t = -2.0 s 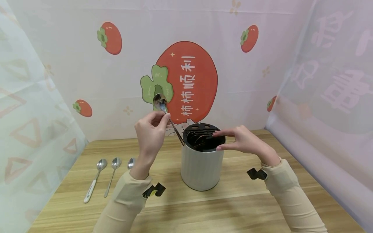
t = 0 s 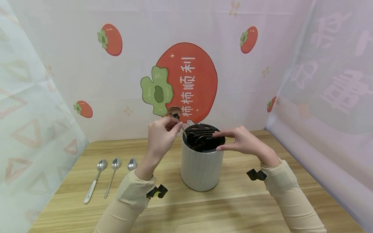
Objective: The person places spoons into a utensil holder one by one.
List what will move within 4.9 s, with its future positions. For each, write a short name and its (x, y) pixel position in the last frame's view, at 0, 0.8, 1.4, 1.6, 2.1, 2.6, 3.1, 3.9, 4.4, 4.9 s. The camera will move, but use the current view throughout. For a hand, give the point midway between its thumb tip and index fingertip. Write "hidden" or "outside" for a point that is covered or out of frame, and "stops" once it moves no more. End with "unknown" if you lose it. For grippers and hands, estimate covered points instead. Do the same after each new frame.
spoon with black-and-white spotted handle: (132, 168) (132, 168) (132, 168) (132, 168) (132, 168) (132, 168) (132, 168) (132, 168) (132, 168) (129, 180)
left hand: (181, 124) (187, 132) (175, 131) (168, 132) (156, 139) (147, 146) (139, 153) (132, 168) (130, 176) (129, 176)

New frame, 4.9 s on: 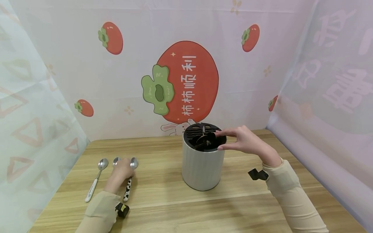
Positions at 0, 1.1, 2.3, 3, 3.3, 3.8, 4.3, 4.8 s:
spoon with black-and-white spotted handle: (130, 179) (129, 180) (131, 178) (133, 174) (134, 169) (140, 163) (143, 158) (149, 151)
left hand: (129, 175) (130, 174) (131, 173) (133, 166) (135, 163) (141, 157) (145, 150) (151, 143)

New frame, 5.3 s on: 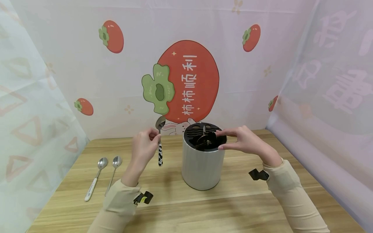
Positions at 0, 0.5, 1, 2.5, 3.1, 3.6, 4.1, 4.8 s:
spoon with black-and-white spotted handle: (160, 142) (165, 137) (170, 131) (184, 121) (187, 124) (189, 127) (191, 131) (194, 135)
left hand: (159, 136) (165, 131) (169, 125) (182, 114) (186, 117) (188, 120) (191, 126) (195, 132)

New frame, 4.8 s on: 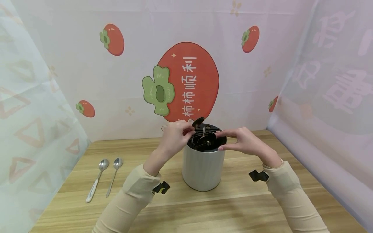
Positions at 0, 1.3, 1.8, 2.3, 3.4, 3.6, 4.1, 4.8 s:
spoon with black-and-white spotted handle: (194, 136) (211, 136) stops
left hand: (195, 133) (164, 132) (149, 139) (138, 147) (122, 158) (119, 161) (115, 169) (113, 173)

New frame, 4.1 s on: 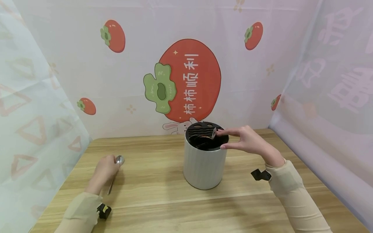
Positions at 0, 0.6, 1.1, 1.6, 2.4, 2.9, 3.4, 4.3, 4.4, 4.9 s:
plain metal spoon: (114, 176) (115, 175) (115, 175) (115, 175) (115, 175) (115, 175) (114, 174) (117, 172) (118, 171) (120, 168)

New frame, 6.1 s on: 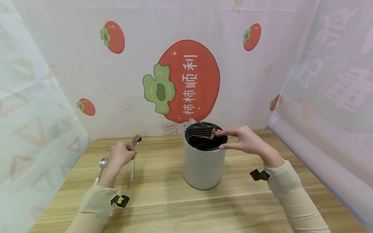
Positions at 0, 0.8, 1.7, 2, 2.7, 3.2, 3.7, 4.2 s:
plain metal spoon: (135, 159) (144, 153) (154, 144) (156, 141) (165, 134) (169, 131) (174, 127) (179, 123)
left hand: (133, 154) (144, 148) (153, 141) (155, 137) (164, 129) (169, 127) (174, 122) (179, 118)

